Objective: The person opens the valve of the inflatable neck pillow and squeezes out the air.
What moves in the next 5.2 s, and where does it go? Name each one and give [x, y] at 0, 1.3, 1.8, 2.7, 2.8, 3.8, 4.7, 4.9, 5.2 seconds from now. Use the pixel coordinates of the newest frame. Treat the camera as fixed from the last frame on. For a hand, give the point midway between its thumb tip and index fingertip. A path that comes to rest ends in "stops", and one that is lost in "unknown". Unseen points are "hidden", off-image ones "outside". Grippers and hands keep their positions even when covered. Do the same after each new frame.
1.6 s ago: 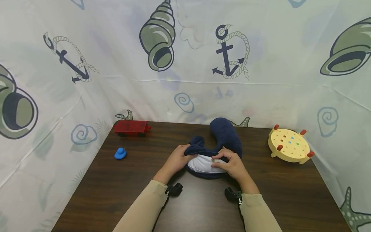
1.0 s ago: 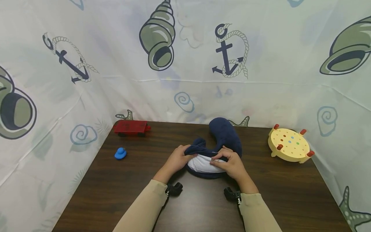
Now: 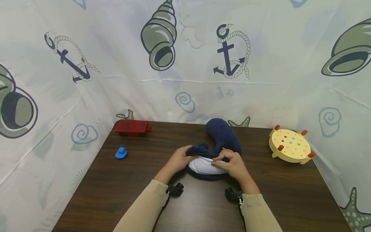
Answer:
navy inflatable neck pillow: [212, 153] [214, 154] [213, 154] [213, 157] [213, 156] [213, 156] [212, 160] [211, 161] [208, 165]
left hand: [193, 155] [195, 154] [195, 155] [199, 161] [199, 161] [197, 161] [195, 164] [193, 160] [192, 163]
right hand: [208, 161] [207, 161] [207, 162] [206, 163] [206, 164] [207, 162] [205, 168] [203, 171] [202, 178]

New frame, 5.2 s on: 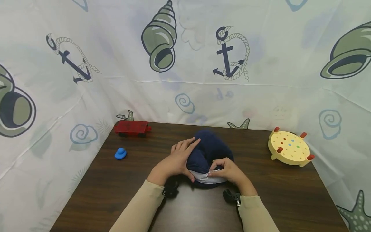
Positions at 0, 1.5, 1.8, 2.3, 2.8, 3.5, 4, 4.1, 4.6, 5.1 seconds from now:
left hand: [193, 159] [196, 163] [194, 157] [191, 147] [196, 162] [192, 153] [192, 152] [193, 153] [196, 163] [194, 150]
right hand: [204, 174] [208, 170] [207, 165] [202, 161] [204, 162] [204, 160] [205, 158] [205, 156] [204, 159] [207, 156]

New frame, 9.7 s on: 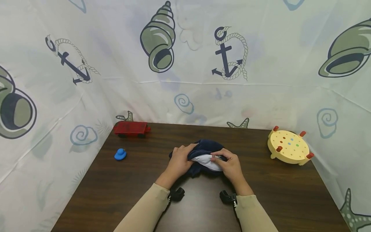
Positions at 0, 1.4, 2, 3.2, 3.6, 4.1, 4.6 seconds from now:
left hand: [194, 151] [193, 151] [192, 156] [191, 157] [190, 158] [195, 154] [191, 154]

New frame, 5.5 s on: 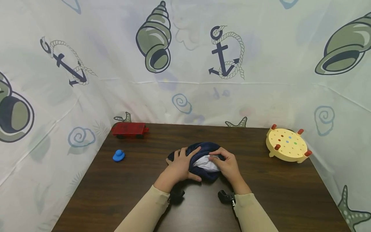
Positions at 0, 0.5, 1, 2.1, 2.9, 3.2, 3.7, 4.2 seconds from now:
left hand: [196, 162] [189, 159] [187, 158] [186, 157] [194, 160] [199, 158] [198, 159] [195, 160]

